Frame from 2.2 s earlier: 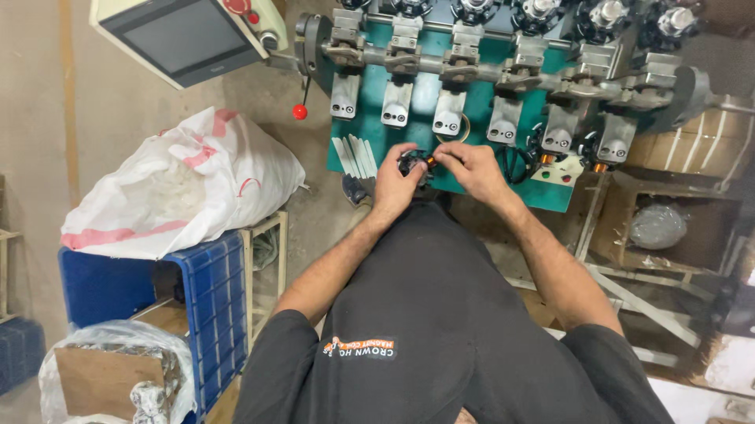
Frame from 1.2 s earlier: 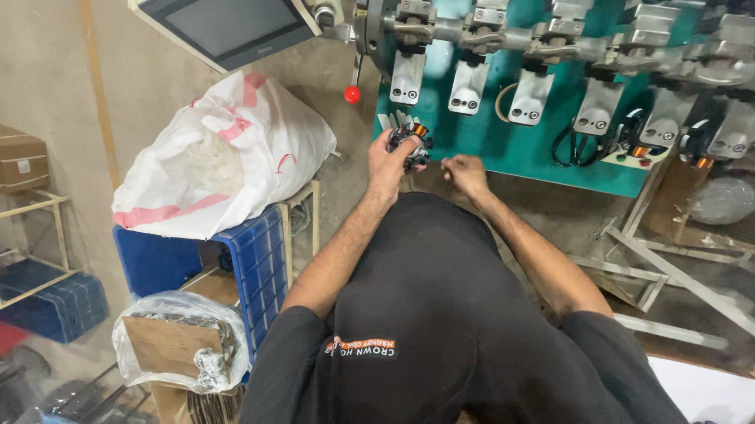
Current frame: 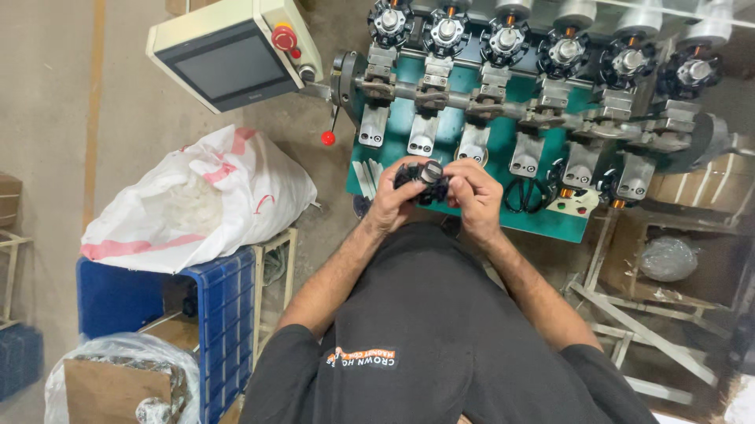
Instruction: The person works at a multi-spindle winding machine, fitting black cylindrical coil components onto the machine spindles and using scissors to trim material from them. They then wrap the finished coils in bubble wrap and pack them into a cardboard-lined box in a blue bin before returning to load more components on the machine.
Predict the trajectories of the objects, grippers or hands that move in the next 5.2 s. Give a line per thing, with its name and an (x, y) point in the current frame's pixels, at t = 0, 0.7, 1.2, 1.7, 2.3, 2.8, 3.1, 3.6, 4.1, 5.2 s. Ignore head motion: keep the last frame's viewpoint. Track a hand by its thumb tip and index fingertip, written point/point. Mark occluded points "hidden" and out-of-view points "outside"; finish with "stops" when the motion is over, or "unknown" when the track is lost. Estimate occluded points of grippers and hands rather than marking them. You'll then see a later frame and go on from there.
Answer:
black stator coil with copper winding: (421, 183) (416, 182) (419, 167) stops
black stator coil with copper winding: (564, 183) (564, 183) (564, 183) (568, 183) (483, 211) (420, 188) (416, 196) (408, 183) (408, 175) (375, 198)
left hand: (423, 188)/(427, 162) (421, 162)/(414, 157) (553, 178)/(556, 168) (565, 145)/(565, 147) (478, 215)/(486, 197) (426, 180)/(427, 173) (423, 187)/(424, 183) (409, 176)/(403, 162) (412, 170)/(409, 158) (384, 204)/(377, 181)
right hand: (444, 178)/(442, 174) (423, 170)/(422, 167) (596, 200)/(558, 197) (603, 163)/(558, 173) (495, 183)/(476, 184) (449, 198)/(444, 194) (449, 190)/(445, 182) (436, 186)/(433, 178) (413, 213)/(411, 208) (409, 197)/(414, 204)

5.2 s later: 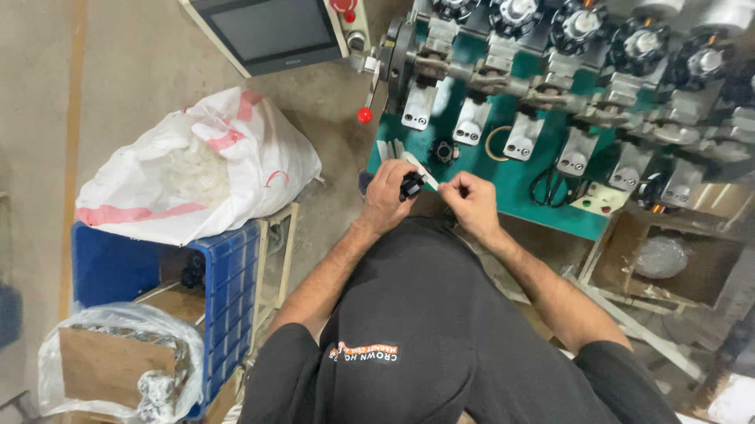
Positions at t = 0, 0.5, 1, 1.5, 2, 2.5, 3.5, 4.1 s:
black stator coil with copper winding: (409, 184) (458, 165) (436, 197) (448, 146) stops
black stator coil with copper winding: (655, 194) (655, 194) (655, 194) (655, 194) (655, 194) (607, 206) (456, 178) (447, 182)
white tape strip: (423, 174) (471, 163) hidden hidden hidden hidden hidden hidden
left hand: (415, 190)/(414, 165) (464, 175)/(469, 144) (446, 182)/(448, 186) (442, 163)/(443, 170) (601, 203)/(590, 186) (621, 190)/(607, 174) (446, 152)/(461, 162) (438, 157)/(449, 163)
right hand: (441, 184)/(445, 191) (484, 171)/(484, 159) (443, 187)/(449, 190) (466, 167)/(463, 166) (682, 216)/(669, 208) (618, 184)/(600, 203) (486, 185)/(480, 178) (463, 164)/(457, 156)

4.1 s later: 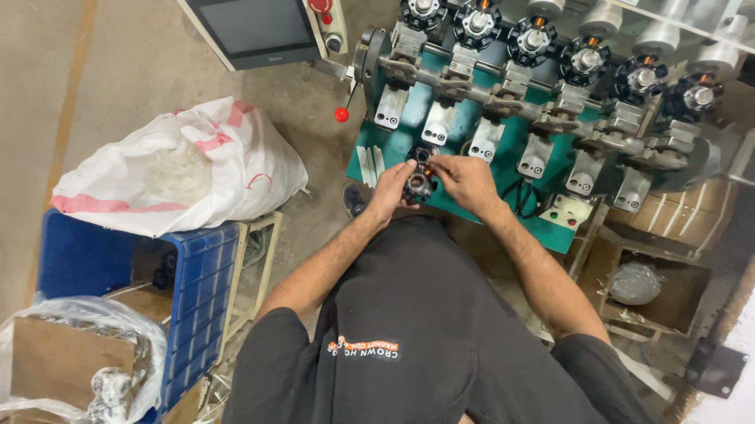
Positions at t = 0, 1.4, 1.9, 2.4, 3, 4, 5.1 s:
black stator coil with copper winding: (421, 159) (421, 159) (421, 159) (421, 159) (437, 189) outside hidden
black stator coil with copper winding: (421, 154) (421, 154) (421, 154) (421, 154) (440, 183) outside hidden
black stator coil with copper winding: (418, 184) (379, 177) (424, 180) (416, 182) (449, 176) outside hidden
white tape strip: hidden (403, 176) (436, 176) hidden hidden hidden hidden
left hand: (412, 163)/(423, 170) (392, 184)/(391, 164) (422, 194)/(433, 150) (427, 180)/(424, 167) (452, 191)/(432, 173) (427, 217)/(422, 215) (166, 330)/(162, 331)
right hand: (434, 169)/(429, 162) (418, 184)/(424, 190) (443, 197)/(449, 174) (422, 182)/(428, 180) (447, 166)/(439, 179) outside (279, 230)/(281, 231)

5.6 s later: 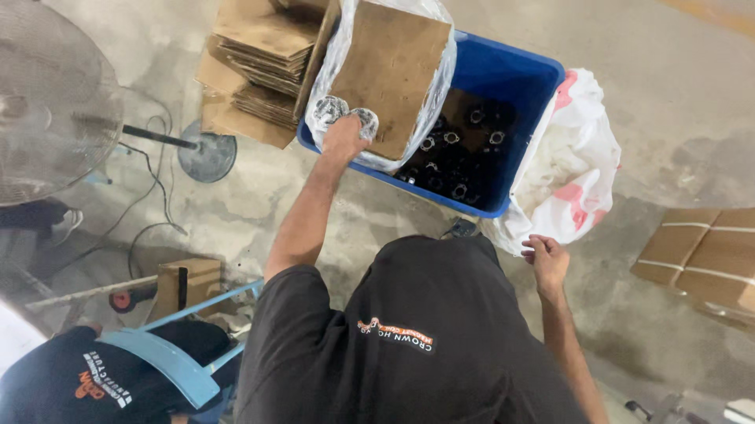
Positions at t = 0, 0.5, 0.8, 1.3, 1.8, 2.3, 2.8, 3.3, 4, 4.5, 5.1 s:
brown cardboard sheet: (389, 75) (389, 75) (389, 75) (389, 75) (389, 75) (389, 75) (389, 75) (389, 75) (389, 75) (380, 76) outside
plastic-wrapped stator core: (362, 124) (362, 124) (362, 124) (356, 131) (411, 126) (458, 164) hidden hidden hidden hidden hidden
plastic-wrapped stator core: (330, 113) (330, 113) (330, 113) (330, 113) (330, 113) (330, 113) (330, 113) (328, 119) (397, 104) hidden hidden
wad of clear plastic wrappers: hidden hidden hidden hidden hidden hidden (453, 172) (453, 177) (437, 157) (464, 183) (476, 162)
left hand: (372, 144)/(360, 122) (362, 148)/(351, 132) (357, 144)/(352, 142) (348, 139)/(339, 148) (403, 137)/(408, 140) (432, 165)/(431, 152) (453, 163)/(450, 170) (331, 125)/(318, 129) (371, 112)/(369, 115) (355, 155)/(378, 109) (207, 30)/(163, 8)
right hand: (533, 235)/(527, 233) (469, 153)/(463, 154) (432, 149)/(427, 150) (366, 127)/(367, 133) (424, 134)/(425, 135) (463, 170)/(464, 171) (441, 141)/(442, 145) (441, 155)/(435, 152) (419, 108)/(411, 123) (455, 162)/(455, 160) (477, 140)/(473, 143)

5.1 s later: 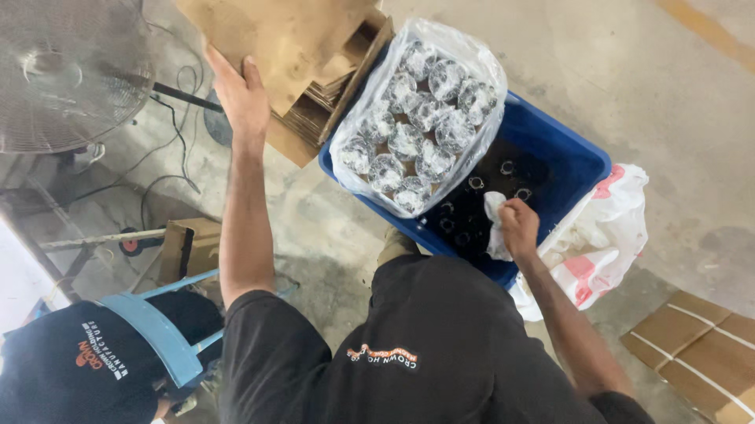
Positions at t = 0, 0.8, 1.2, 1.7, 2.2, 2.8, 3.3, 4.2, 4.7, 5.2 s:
brown cardboard sheet: (277, 29) (312, 47) stops
plastic-wrapped stator core: (477, 100) (477, 100) (479, 98) (497, 148) (477, 209) (499, 182) stops
plastic-wrapped stator core: (454, 131) (454, 131) (454, 131) (454, 131) (454, 131) (454, 131) (459, 131) (481, 231) hidden hidden
wad of clear plastic wrappers: (498, 227) (507, 260) (505, 261) (489, 211) (489, 251) (510, 249) (507, 260) (494, 263) (489, 263) (489, 253)
left hand: (250, 56)/(208, 29) (422, 101)/(421, 99) (494, 98)/(483, 96) (491, 139)/(482, 142) (473, 208)/(463, 210) (451, 221)/(449, 217) (468, 130)/(457, 135) (468, 226)/(471, 222) (440, 237)/(438, 234) (480, 255)/(478, 251)
right hand: (505, 206)/(500, 207) (515, 233)/(518, 220) (515, 228)/(513, 221) (498, 167)/(481, 159) (489, 205)/(486, 206) (509, 213)/(513, 208) (511, 217)/(505, 216) (487, 216)/(480, 215) (485, 237)/(487, 238) (485, 213)/(480, 219)

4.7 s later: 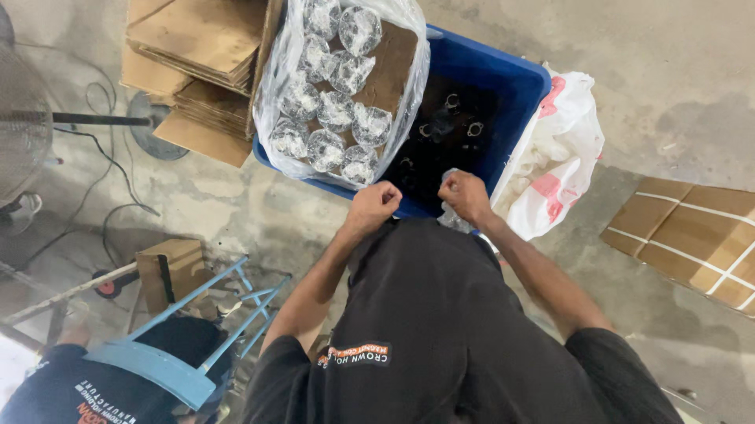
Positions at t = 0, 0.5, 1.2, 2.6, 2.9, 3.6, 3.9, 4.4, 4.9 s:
plastic-wrapped stator core: (372, 126) (372, 126) (372, 126) (372, 120) (406, 123) hidden hidden hidden hidden
plastic-wrapped stator core: (359, 164) (359, 164) (359, 164) (359, 164) (360, 161) (361, 156) (363, 159) (395, 166) (416, 176)
wad of clear plastic wrappers: (454, 210) (451, 200) (465, 152) (450, 183) (435, 173) (454, 195) (448, 191) (423, 196) (459, 202)
left hand: (399, 199)/(398, 195) (443, 205)/(440, 201) (388, 190)/(389, 186) (375, 107)/(372, 117) (391, 129)/(387, 136) (361, 170)/(356, 163) (363, 169)/(357, 162) (382, 161)/(379, 160) (383, 186)/(376, 186)
right hand: (444, 185)/(446, 185) (437, 161)/(434, 169) (434, 128)/(441, 123) (438, 143)/(431, 144) (430, 120)/(410, 119) (435, 173)/(437, 175) (430, 165)/(432, 164) (397, 165)/(384, 167) (437, 170)/(439, 175)

